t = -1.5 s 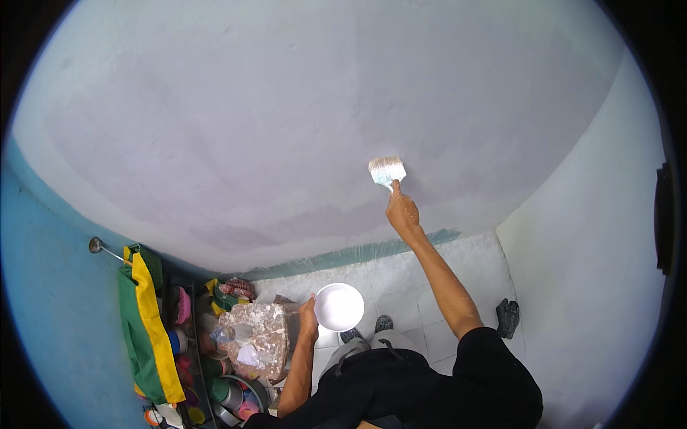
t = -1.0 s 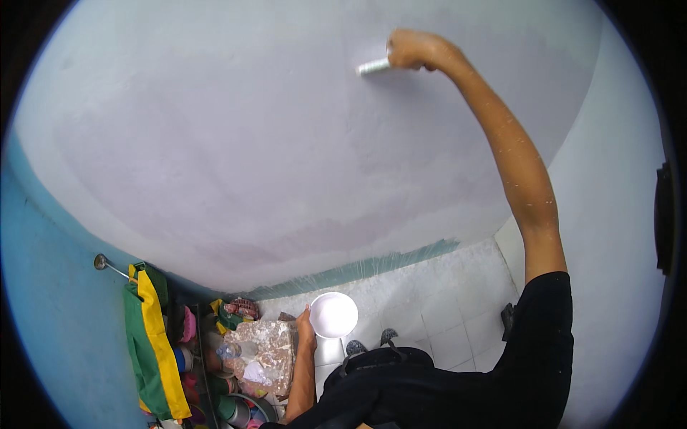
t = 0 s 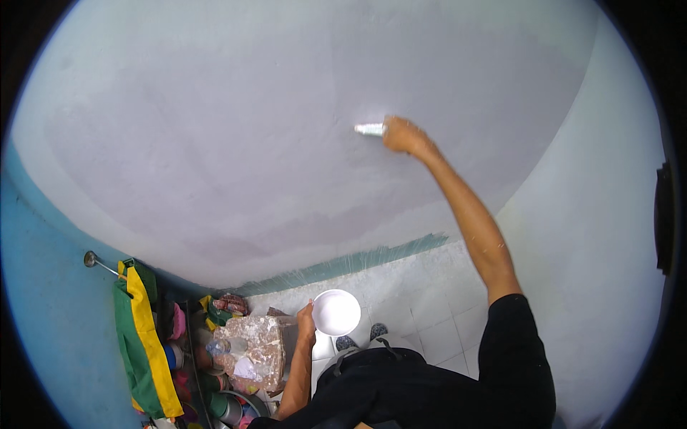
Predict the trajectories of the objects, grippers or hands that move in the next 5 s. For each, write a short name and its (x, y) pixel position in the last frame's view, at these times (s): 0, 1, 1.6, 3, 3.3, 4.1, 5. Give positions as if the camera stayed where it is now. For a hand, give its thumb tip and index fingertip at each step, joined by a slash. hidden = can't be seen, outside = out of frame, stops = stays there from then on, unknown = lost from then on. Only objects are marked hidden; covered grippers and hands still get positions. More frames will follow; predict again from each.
wide paintbrush: (371, 130) (361, 187) (339, 48) (323, 287) (323, 285) (323, 272) (333, 266)
small white paint bowl: (336, 312) (333, 319) (347, 310) (321, 283) (320, 280) (321, 277) (327, 274)
left hand: (310, 301)/(320, 307) (306, 309)/(316, 315) (319, 302)/(329, 305) (291, 270)/(304, 272) (291, 268)/(303, 270) (291, 267)/(302, 271) (300, 263)/(311, 269)
right hand: (388, 131)/(388, 128) (369, 196)/(369, 180) (348, 89)/(349, 61) (341, 298)/(337, 289) (342, 297)/(339, 289) (345, 283)/(341, 276) (353, 273)/(352, 271)

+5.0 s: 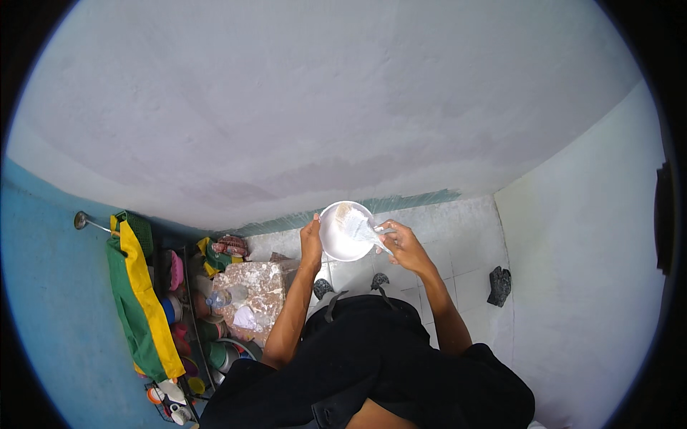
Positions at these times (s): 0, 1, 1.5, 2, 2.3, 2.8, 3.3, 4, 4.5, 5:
wide paintbrush: (357, 225) (353, 225) (353, 222) (360, 184) (363, 173) outside (388, 101) outside (395, 8) (376, 115)
small white paint bowl: (347, 231) (341, 226) (337, 227) (338, 214) (344, 202) (336, 219) (326, 237) (334, 246) stops
left hand: (316, 216)/(328, 222) (310, 215)/(323, 222) (304, 218)/(317, 220) (305, 202)/(319, 204) (308, 188)/(322, 192) (304, 209)/(316, 210) (296, 226)/(310, 230) (305, 235)/(317, 238) stops
right hand: (380, 236)/(378, 232) (378, 236)/(377, 234) (376, 235)/(377, 235) (395, 197)/(392, 194) (396, 180)/(394, 175) (430, 18)/(431, 0) (391, 137)/(396, 118) outside (399, 50)/(407, 33) (378, 142)/(383, 129)

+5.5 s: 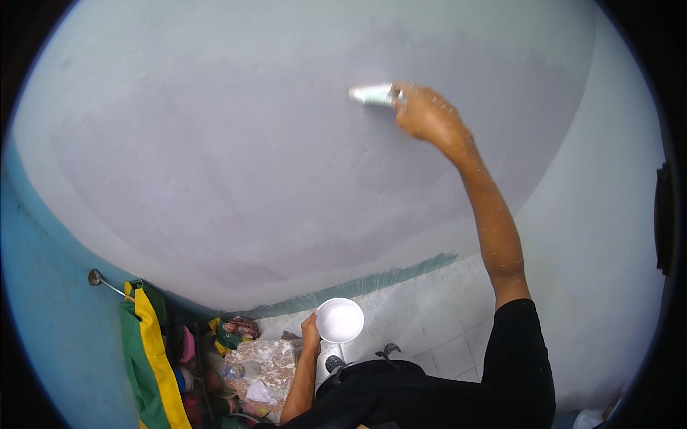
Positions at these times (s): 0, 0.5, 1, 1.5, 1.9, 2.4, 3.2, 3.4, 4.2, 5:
wide paintbrush: (376, 94) (384, 127) (376, 220) (366, 126) (360, 49) (355, 151) (367, 158) (366, 88) (361, 195) (331, 138)
small white paint bowl: (339, 320) (336, 324) (342, 327) (337, 327) (328, 326) (329, 335) (334, 333) (327, 328) (318, 346) (309, 332)
left hand: (313, 311)/(325, 313) (309, 316)/(321, 319) (316, 315)/(328, 320) (311, 318)/(323, 320) (303, 319)/(313, 319) (304, 325)/(315, 327) (307, 319)/(319, 322) (300, 316)/(312, 320) (291, 338)/(304, 340) (283, 323)/(295, 323)
right hand: (403, 106)/(399, 95) (388, 160)/(392, 146) (382, 236)/(382, 222) (393, 132)/(385, 122) (387, 72)/(389, 55) (359, 187)/(363, 167) (386, 169)/(382, 157) (391, 103)/(389, 91) (363, 220)/(367, 206) (353, 143)/(352, 134)

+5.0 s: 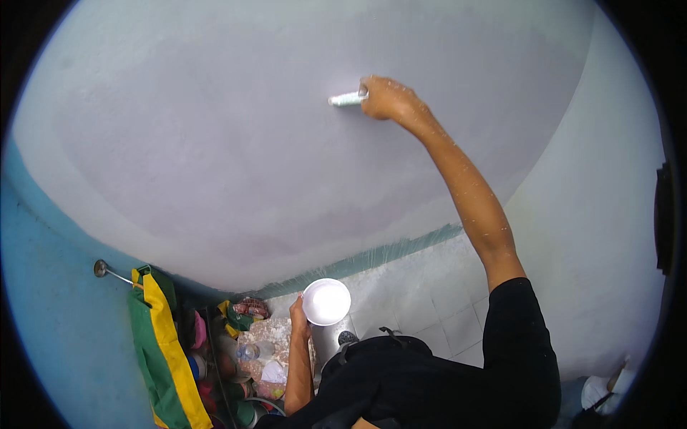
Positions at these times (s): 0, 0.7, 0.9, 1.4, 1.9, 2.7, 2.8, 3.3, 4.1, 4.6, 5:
wide paintbrush: (349, 99) (351, 121) (354, 157) (359, 194) (378, 63) (397, 83) (395, 102) (394, 175) (429, 28) (439, 139) (464, 48)
small white paint bowl: (326, 301) (325, 293) (327, 291) (332, 296) (330, 295) (340, 305) (342, 307) (346, 309) (345, 306) (360, 313) (381, 300)
left hand: (300, 294)/(312, 293) (300, 282)/(312, 284) (302, 279)/(314, 282) (307, 283)/(319, 286) (305, 285)/(316, 286) (315, 296)/(326, 298) (315, 298)/(327, 300) (320, 299)/(332, 302) (319, 297)/(330, 299) (333, 303)/(343, 306) (356, 290)/(367, 293)
right hand: (370, 102)/(368, 95) (355, 150)/(359, 136) (357, 186)/(361, 169) (365, 206)/(367, 196) (400, 63)/(402, 59) (399, 112)/(405, 100) (397, 134)/(402, 121) (404, 184)/(404, 169) (442, 48)/(444, 35) (446, 151)/(447, 141) (481, 54)/(481, 52)

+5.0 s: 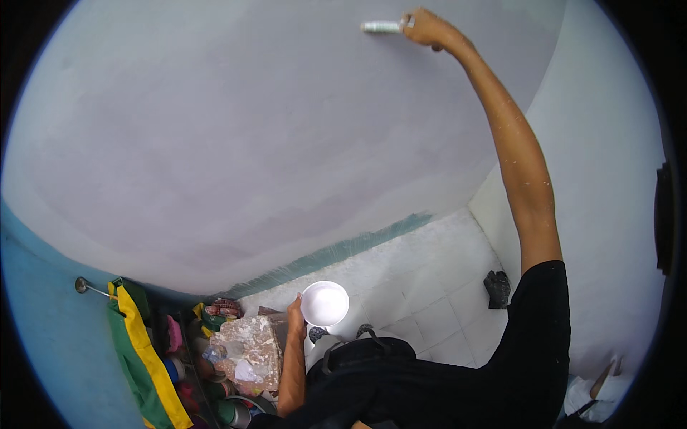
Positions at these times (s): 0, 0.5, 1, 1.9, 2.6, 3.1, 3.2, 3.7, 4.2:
wide paintbrush: (383, 27) (382, 56) (365, 127) (296, 168) (207, 18) (280, 62) (290, 94) (306, 7) (314, 13)
small white paint bowl: (324, 304) (328, 306) (327, 305) (288, 318) (279, 313) (280, 314) (284, 312) (290, 308) (293, 313)
left hand: (298, 294)/(310, 296) (301, 295)/(313, 298) (300, 293)/(311, 297) (263, 308)/(275, 311) (254, 305)/(266, 306) (256, 307)/(267, 307) (259, 304)/(271, 305) (265, 300)/(277, 301) (268, 306)/(279, 307)
right hand: (403, 31)/(407, 28) (387, 88)/(390, 72) (379, 129)/(377, 117) (309, 195)/(304, 173) outside (294, 99)/(292, 77) (305, 129)/(303, 108) outside (326, 40)/(329, 20)

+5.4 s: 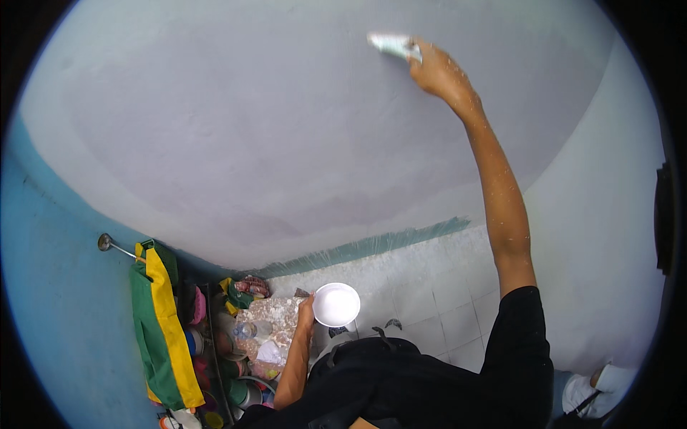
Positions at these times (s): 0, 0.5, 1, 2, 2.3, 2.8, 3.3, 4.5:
wide paintbrush: (395, 46) (354, 108) (364, 192) (347, 260) (344, 265) (345, 268) (342, 260) (340, 263)
small white paint bowl: (336, 305) (326, 307) (320, 298) (336, 263) (339, 263) (342, 266) (334, 269) (332, 267)
left hand: (312, 293)/(322, 297) (301, 297)/(312, 298) (294, 289)/(305, 291) (309, 253)/(321, 257) (310, 253)/(322, 255) (313, 255)/(324, 258) (306, 259)/(319, 262) (304, 257)/(316, 259)
right hand: (412, 63)/(412, 51) (361, 144)/(360, 122) (368, 212)/(371, 197) (369, 278)/(365, 268) (365, 280)/(360, 269) (366, 281)/(361, 273) (365, 274)/(365, 267) (363, 274)/(364, 276)

